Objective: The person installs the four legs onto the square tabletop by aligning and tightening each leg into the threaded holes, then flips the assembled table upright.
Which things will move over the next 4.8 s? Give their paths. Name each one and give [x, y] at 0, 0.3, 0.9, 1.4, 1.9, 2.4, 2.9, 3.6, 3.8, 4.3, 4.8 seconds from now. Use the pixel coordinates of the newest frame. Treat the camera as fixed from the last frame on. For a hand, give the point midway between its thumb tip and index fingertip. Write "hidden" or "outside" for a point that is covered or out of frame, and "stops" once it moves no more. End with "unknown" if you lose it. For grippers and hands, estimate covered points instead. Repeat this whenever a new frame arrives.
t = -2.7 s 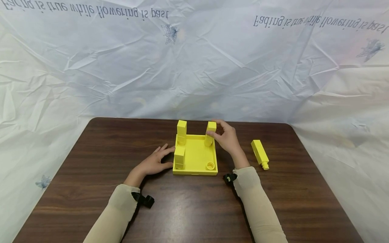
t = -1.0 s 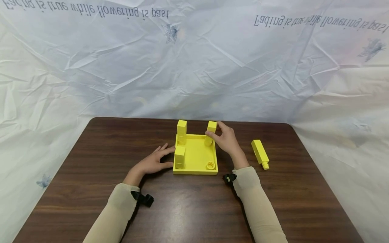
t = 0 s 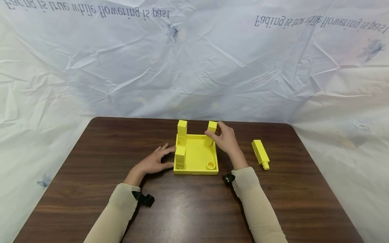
right hand: [210, 132] [209, 131] [213, 128] [221, 127] [230, 124] [236, 130] [238, 133] [242, 135] [244, 136] [248, 140] [252, 143]

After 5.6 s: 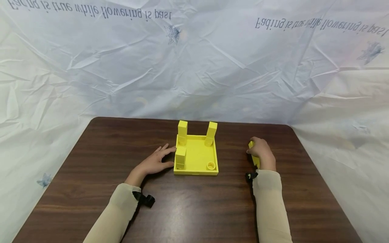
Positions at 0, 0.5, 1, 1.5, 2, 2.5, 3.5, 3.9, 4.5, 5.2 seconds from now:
yellow square table leg: [255, 155] [254, 155] [253, 154] [251, 152] [245, 151] [235, 153] [220, 153] [217, 155] [214, 156] [214, 158]
right hand: [251, 146] [251, 146] [249, 144] [248, 140] [240, 140] [231, 146] [219, 150] [215, 152] [213, 154] [208, 156]

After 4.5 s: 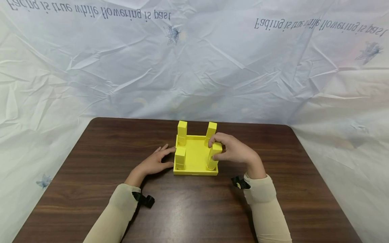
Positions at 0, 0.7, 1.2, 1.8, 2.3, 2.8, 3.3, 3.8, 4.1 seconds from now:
right hand: [213, 154] [207, 156] [208, 158] [210, 159] [209, 162] [212, 162] [212, 161] [209, 162] [208, 161]

